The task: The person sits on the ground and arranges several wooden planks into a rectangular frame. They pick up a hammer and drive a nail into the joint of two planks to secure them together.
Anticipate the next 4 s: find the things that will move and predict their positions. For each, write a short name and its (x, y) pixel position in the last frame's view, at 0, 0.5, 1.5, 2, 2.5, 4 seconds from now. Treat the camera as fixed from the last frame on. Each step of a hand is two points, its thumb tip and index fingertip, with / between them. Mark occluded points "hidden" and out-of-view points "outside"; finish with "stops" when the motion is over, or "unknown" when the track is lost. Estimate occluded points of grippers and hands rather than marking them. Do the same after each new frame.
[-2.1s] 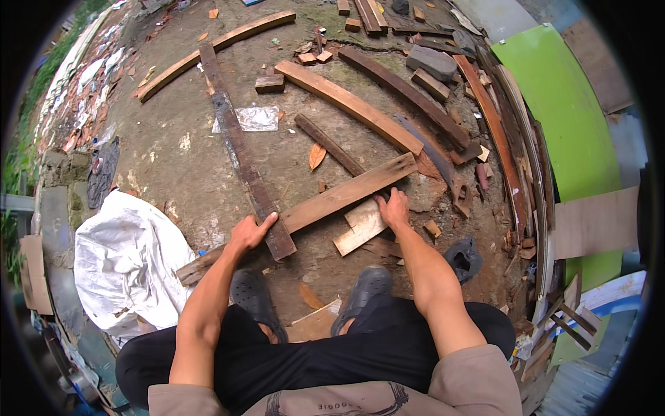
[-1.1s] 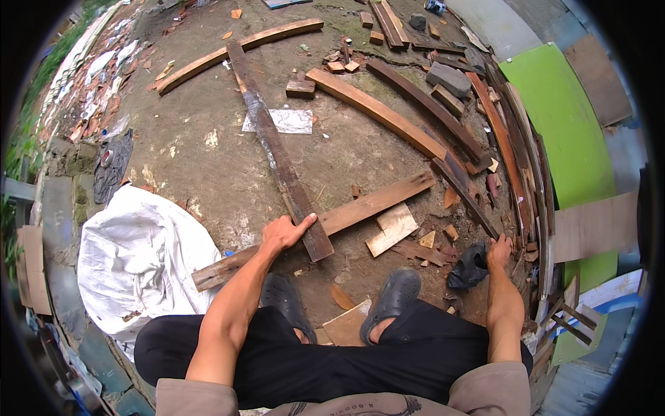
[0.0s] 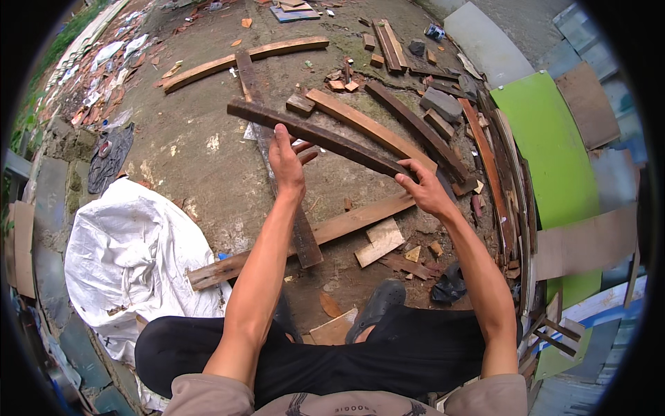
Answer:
short dark wooden batten: (322, 136) (366, 155) (388, 194) (383, 204) (387, 213) (384, 215)
left hand: (280, 126)/(295, 127) (311, 134)/(322, 128) (371, 208)/(364, 217) (350, 224)/(345, 202) (353, 234)/(353, 217) (349, 234)/(347, 218)
right hand: (397, 178)/(400, 168) (443, 194)/(446, 167) (442, 170)/(437, 172) (436, 190)/(429, 192) (433, 194)/(428, 192) (427, 194)/(424, 189)

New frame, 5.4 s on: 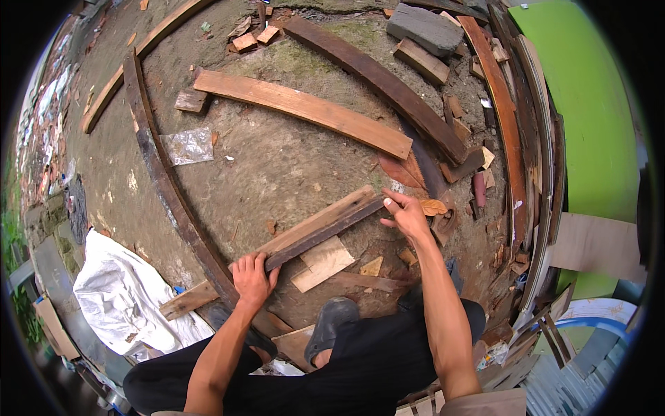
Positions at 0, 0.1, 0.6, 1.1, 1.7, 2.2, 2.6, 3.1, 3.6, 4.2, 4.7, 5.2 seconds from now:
short dark wooden batten: (322, 234) (322, 235) (323, 233) (319, 232) (321, 225) (322, 219) (322, 216) (323, 223) (327, 231) (330, 238) (335, 233) (332, 230)
long dark paint-stained plank: (166, 187) (166, 187) (166, 187) (166, 187) (172, 190) (178, 188) (178, 187) (180, 187) (181, 188) (183, 191) (182, 208) (184, 203)
left hand: (276, 267)/(264, 254) (276, 269)/(265, 255) (274, 266)/(264, 253) (275, 263)/(265, 251) (211, 237)/(187, 231) (218, 248)/(210, 246) (221, 251)/(208, 244) (218, 247)/(206, 244) (221, 257)/(215, 251) (222, 250)/(212, 249) (259, 296)/(219, 269) (251, 292)/(212, 264)
right hand: (385, 199)/(382, 190) (385, 200)/(381, 190) (385, 198)/(382, 189) (384, 195)/(381, 185) (393, 186)/(391, 178) (394, 183)/(392, 175) (394, 180)/(391, 171) (392, 183)/(389, 177) (397, 195)/(396, 189) (399, 201)/(396, 194) (404, 201)/(402, 192) (402, 196)/(399, 187)

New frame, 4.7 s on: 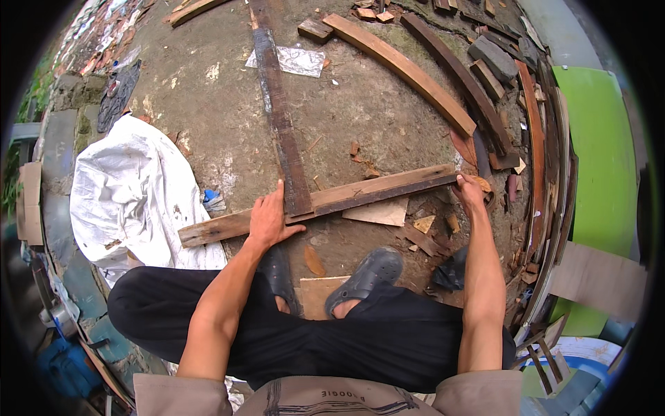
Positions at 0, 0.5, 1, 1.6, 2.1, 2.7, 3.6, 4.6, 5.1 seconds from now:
long dark paint-stained plank: (274, 100) (274, 100) (271, 97) (273, 89) (270, 85) (270, 86) (271, 81) (269, 73) (271, 73)
left hand: (304, 225)/(278, 177) (294, 221)/(272, 171) (307, 217)/(268, 169) (309, 208)/(266, 182) (313, 206)/(267, 183) (320, 206)/(273, 186) (310, 209)/(270, 198) (301, 220)/(267, 201) (303, 219)/(272, 203)
right hand: (458, 175)/(454, 171) (457, 170)/(453, 166) (453, 169)/(450, 164) (452, 171)/(450, 165) (452, 171)/(449, 165) (455, 170)/(453, 165) (448, 175)/(452, 167) (449, 185)/(446, 177) (449, 186)/(446, 179)

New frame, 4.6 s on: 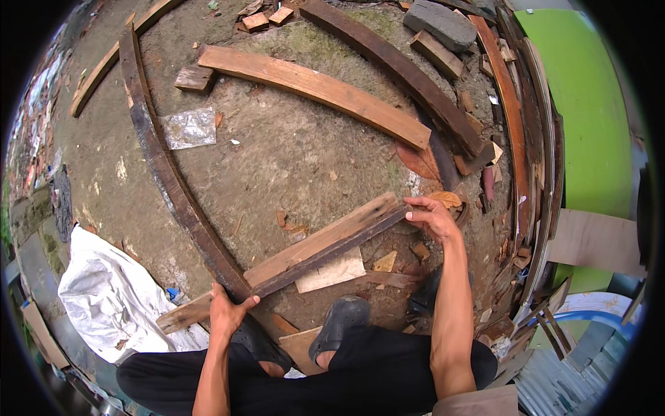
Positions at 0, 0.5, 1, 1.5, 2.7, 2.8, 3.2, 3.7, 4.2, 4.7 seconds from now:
short dark wooden batten: (331, 253) (332, 255) (333, 254) (329, 243) (348, 212) (345, 214) (338, 215) (326, 220) (328, 226) (332, 243)
left hand: (257, 301)/(221, 287) (256, 301)/(225, 289) (257, 301)/(225, 289) (259, 293)/(221, 281) (272, 281)/(228, 262) (270, 281)/(226, 264) (268, 280)/(225, 264) (262, 278)/(219, 264) (262, 281)/(216, 265) (251, 293)/(211, 273)
right hand: (408, 215)/(404, 200) (408, 216)/(404, 202) (408, 215)/(405, 201) (407, 207)/(402, 194) (413, 188)/(416, 175) (411, 187)/(413, 175) (408, 186)/(412, 175) (400, 186)/(404, 175) (406, 194)/(406, 181) (404, 205)/(400, 195)

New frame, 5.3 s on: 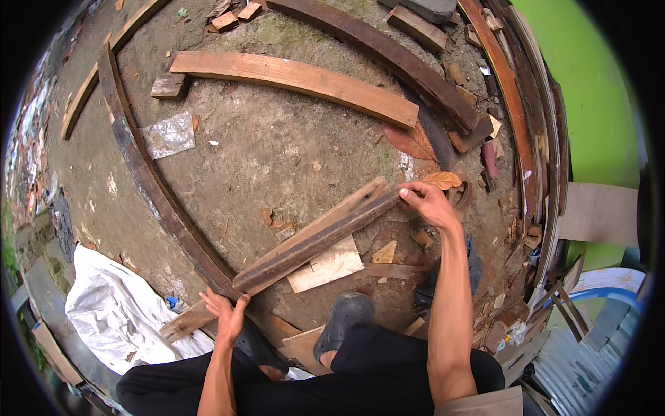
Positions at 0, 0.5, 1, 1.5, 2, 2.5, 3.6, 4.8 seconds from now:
short dark wooden batten: (320, 240) (323, 239) (323, 245) (319, 247) (321, 247) (324, 215) (304, 219) (309, 208)
long dark paint-stained plank: (146, 179) (149, 183) (154, 188) (157, 193) (166, 200) (169, 207) (158, 196) (162, 197)
left hand: (245, 295)/(207, 288) (261, 287)/(237, 269) (265, 293)/(242, 276) (260, 288)/(224, 277) (265, 289)/(218, 274) (261, 285)/(207, 265) (257, 279)/(237, 259) (212, 270)/(200, 260)
right hand: (400, 192)/(397, 190) (405, 192)/(402, 191) (407, 195)/(404, 190) (410, 193)/(406, 185) (407, 191)/(405, 180) (402, 155)/(399, 153) (387, 156)/(380, 153) (390, 158)/(379, 150)

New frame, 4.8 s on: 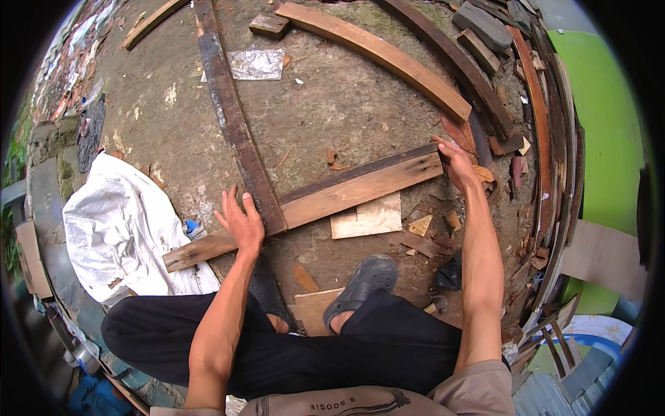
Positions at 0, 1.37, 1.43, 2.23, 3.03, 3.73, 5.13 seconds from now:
left hand: (254, 196)/(242, 186) (291, 233)/(255, 202) (291, 234)/(255, 203) (294, 231)/(255, 198) (293, 231)/(253, 198) (294, 230)/(252, 200) (296, 217)/(248, 193)

